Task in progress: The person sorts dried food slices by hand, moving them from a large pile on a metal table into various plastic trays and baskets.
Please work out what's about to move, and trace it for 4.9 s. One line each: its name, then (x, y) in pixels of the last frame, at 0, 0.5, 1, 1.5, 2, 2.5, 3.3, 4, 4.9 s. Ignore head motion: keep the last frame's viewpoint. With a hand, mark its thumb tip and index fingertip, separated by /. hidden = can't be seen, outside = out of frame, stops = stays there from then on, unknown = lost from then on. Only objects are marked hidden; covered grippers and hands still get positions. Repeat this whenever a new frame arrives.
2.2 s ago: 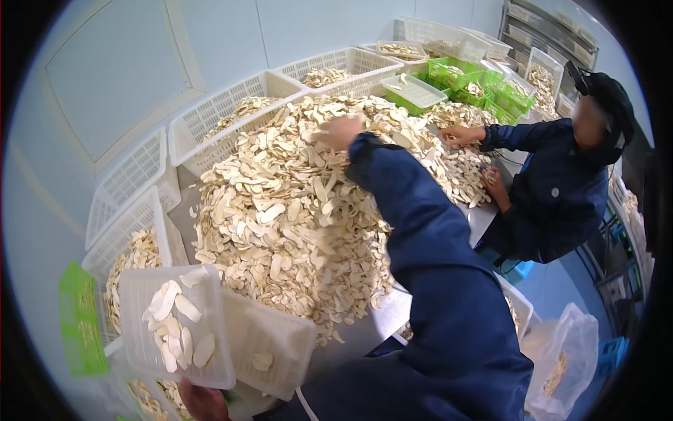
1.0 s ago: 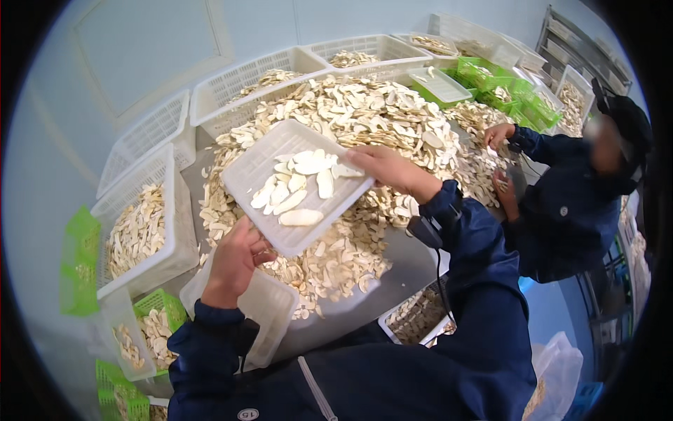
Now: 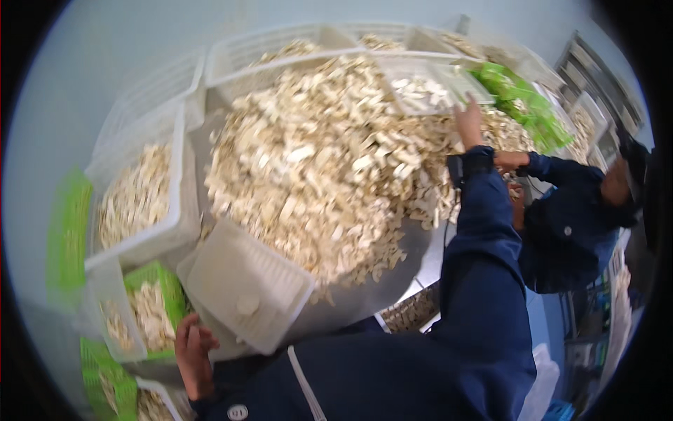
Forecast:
clear plastic tray with one slice: (249, 284) (251, 284) (283, 191) (361, 84) (358, 90) stops
clear plastic tray with small slices: hidden (237, 288) (237, 288) (237, 288) (237, 288) (242, 284) (279, 132) (280, 107) (278, 120)
left hand: (194, 328)/(195, 317) (223, 335)/(222, 330) (224, 338)/(213, 331) (223, 336)/(211, 328) (220, 336)/(208, 326) (218, 334)/(209, 323) (236, 292)/(230, 272) (251, 291)/(247, 272) (279, 308)/(285, 300)
right hand: (453, 104)/(465, 91) (299, 270)/(305, 248) (350, 174)/(352, 170) (396, 102)/(401, 101) (400, 95)/(398, 85) (334, 208)/(319, 192) (318, 171)/(301, 163) (307, 130)/(298, 123) (333, 282)/(337, 257)

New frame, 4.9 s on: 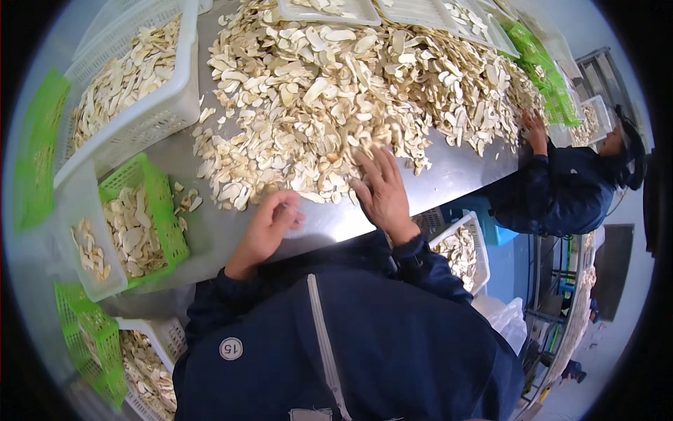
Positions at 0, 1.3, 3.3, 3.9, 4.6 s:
handful of dried slices: hidden (259, 232) (233, 247) (218, 230) (223, 254)
left hand: (290, 209)/(297, 200) (248, 212)/(266, 202) (218, 226)/(239, 224) (223, 219)/(224, 219) (210, 235)/(217, 234)
right hand: (354, 183)/(362, 155) (267, 194)/(261, 179) (264, 199)/(254, 182) (238, 210)/(225, 200) (214, 194)/(204, 189)

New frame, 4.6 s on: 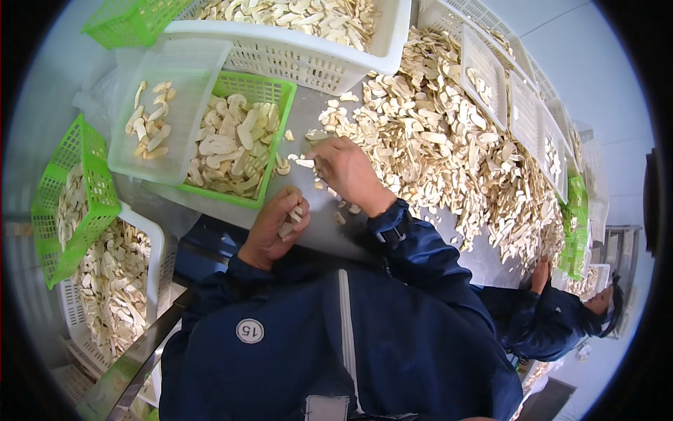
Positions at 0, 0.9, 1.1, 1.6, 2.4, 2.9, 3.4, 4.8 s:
handful of dried slices: (291, 220) (297, 213) (298, 210) (301, 206) (298, 211) (299, 214) (294, 216) (300, 224)
left hand: (292, 197)/(296, 200) (298, 183)/(313, 187) (296, 179)/(313, 185) (292, 173)/(317, 180) (290, 183)/(310, 191) (298, 182)/(313, 193) (287, 185)/(307, 198) (299, 196)/(313, 207)
right hand: (314, 165)/(309, 155) (329, 165)/(325, 150) (322, 136)/(326, 129) (327, 142)/(330, 136) (320, 158)/(327, 153) (341, 177)/(343, 173) (329, 166)/(336, 158) (328, 177)/(330, 165)

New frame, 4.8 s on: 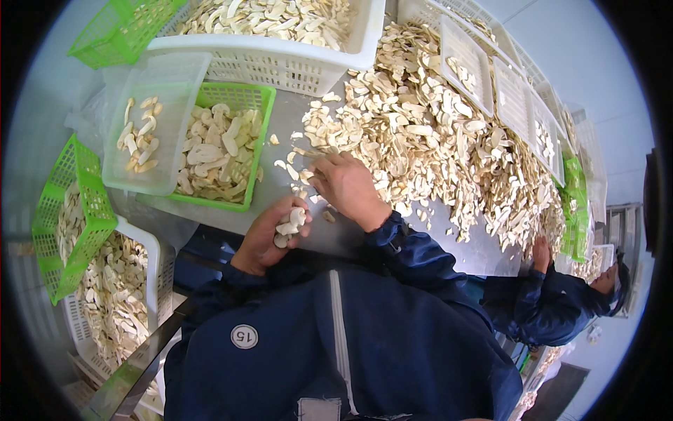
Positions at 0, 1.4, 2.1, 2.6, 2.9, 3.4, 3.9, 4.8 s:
handful of dried slices: (290, 225) (290, 219) (279, 232) (294, 208) (293, 199) (296, 197) (292, 201) (292, 203)
left hand: (288, 197)/(302, 208) (285, 191)/(304, 196) (275, 204)/(289, 214) (286, 180)/(305, 182) (287, 171)/(303, 177) (282, 167)/(310, 171) (281, 174)/(304, 178) (287, 177)/(305, 183)
right hand: (315, 178)/(317, 166) (328, 180)/(322, 167) (301, 193)/(300, 181) (317, 171)/(317, 162) (337, 149)/(340, 139) (334, 156)/(330, 145) (320, 142)/(323, 134) (323, 129)/(322, 119)

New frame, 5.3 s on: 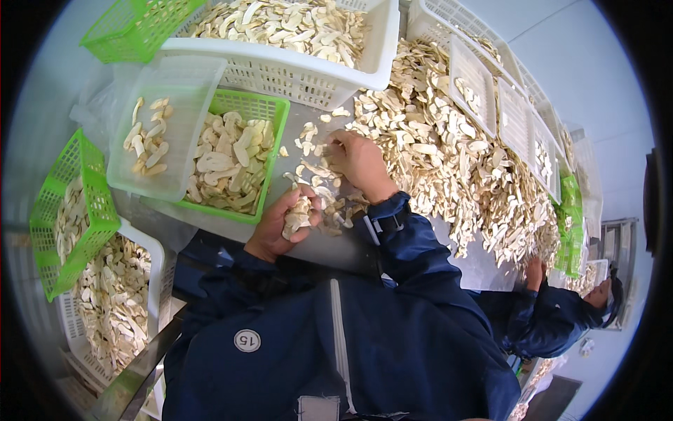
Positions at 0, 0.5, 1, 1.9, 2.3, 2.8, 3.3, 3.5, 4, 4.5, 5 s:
left hand: (294, 190)/(310, 195) (292, 186)/(311, 192) (289, 182)/(311, 188) (287, 180)/(314, 187) (286, 181)/(315, 182) (289, 186)/(312, 188) stops
right hand: (331, 149)/(333, 143) (343, 143)/(346, 138) (310, 137)/(316, 122) (296, 134)/(302, 127) (318, 144)/(322, 139) (332, 147)/(336, 140) (311, 123)/(311, 115) (318, 141)/(313, 129) (300, 163)/(295, 154) (303, 164)/(302, 155) (360, 153)/(354, 142)

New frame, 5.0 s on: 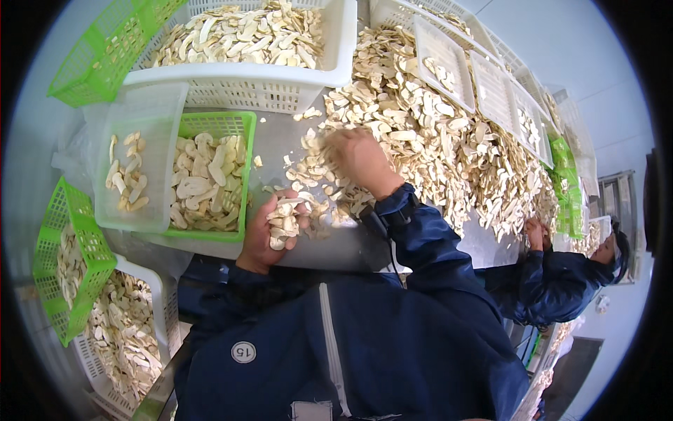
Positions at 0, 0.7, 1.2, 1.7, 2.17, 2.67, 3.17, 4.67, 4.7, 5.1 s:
handful of dried slices: (284, 222) (282, 222) (281, 221) (284, 218) (281, 224) (274, 229) (283, 230) (445, 73) stops
left hand: (269, 194)/(294, 193) (269, 197)/(289, 197) (263, 193)/(287, 196) (267, 191)/(292, 193) (266, 197)/(288, 202) (260, 202)/(281, 208) (268, 201)/(288, 209) (398, 55)/(395, 61) (393, 67)/(392, 69) (312, 219)/(322, 224)
right hand: (337, 150)/(330, 141) (324, 144)/(326, 140) (316, 141)/(318, 133) (299, 176)/(292, 167) (304, 175)/(301, 165) (294, 174)/(293, 166) (268, 177)/(263, 162) (399, 247)/(400, 239) (399, 248)/(401, 241) (394, 241)/(394, 236)

